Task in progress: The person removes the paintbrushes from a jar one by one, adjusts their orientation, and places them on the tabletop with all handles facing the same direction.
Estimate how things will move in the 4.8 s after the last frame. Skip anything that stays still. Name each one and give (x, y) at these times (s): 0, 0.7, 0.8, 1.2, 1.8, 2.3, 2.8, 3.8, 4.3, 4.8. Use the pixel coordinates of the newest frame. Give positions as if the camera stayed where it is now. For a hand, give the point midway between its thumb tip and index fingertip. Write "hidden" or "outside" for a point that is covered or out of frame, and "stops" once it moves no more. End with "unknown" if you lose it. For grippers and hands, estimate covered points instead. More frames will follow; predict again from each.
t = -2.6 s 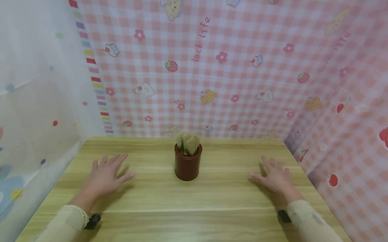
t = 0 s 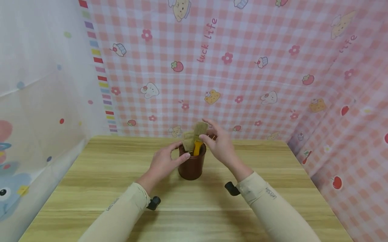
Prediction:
yellow-handled paintbrush: (198, 140) (227, 134) (230, 138) (220, 167) (214, 171) stops
right hand: (200, 126) (236, 119) (236, 125) (222, 148) (216, 153) (213, 156) stops

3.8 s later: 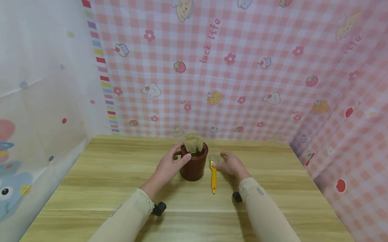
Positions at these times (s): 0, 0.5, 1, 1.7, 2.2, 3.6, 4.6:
right hand: (215, 157) (215, 157) (215, 156) (214, 146) (201, 153) (194, 151) (210, 120)

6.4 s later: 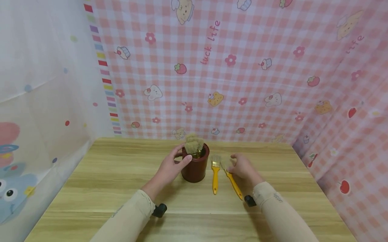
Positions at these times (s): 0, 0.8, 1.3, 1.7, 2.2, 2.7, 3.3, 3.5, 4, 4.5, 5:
yellow-handled paintbrush: (230, 177) (225, 173) (224, 173) stops
right hand: (227, 160) (226, 159) (226, 159) (226, 159) (226, 159) (226, 158) (225, 158) (225, 159) (226, 159) (210, 148) (199, 143)

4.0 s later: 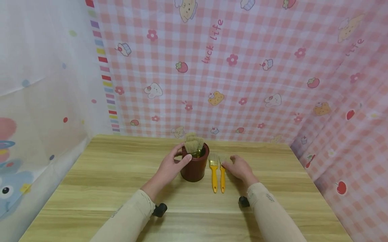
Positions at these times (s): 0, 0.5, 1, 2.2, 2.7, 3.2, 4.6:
yellow-handled paintbrush: hidden hidden hidden (195, 144) (244, 138) (236, 173) (232, 173)
right hand: (225, 158) (210, 147) (200, 142) (195, 135) (244, 122) (235, 157) (232, 159)

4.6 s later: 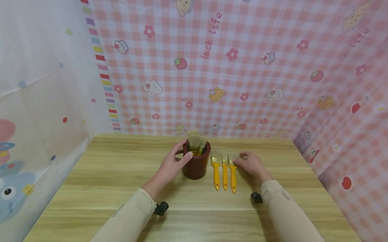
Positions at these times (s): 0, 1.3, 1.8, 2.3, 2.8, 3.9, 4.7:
yellow-handled paintbrush: hidden hidden hidden (195, 142) (196, 142) (251, 165) (245, 172)
right hand: (234, 156) (213, 139) (199, 143) (197, 143) (195, 139) (250, 146) (244, 157)

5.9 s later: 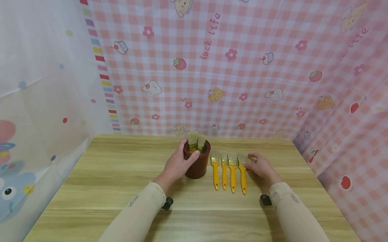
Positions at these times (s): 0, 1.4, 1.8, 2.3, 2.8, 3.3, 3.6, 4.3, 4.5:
yellow-handled paintbrush: (201, 143) (201, 143) (201, 143) (199, 140) (198, 141) (209, 131) (236, 122) (262, 159) (260, 163)
right hand: (243, 158) (237, 144) (211, 137) (198, 135) (196, 138) (213, 116) (240, 107) (261, 143) (258, 147)

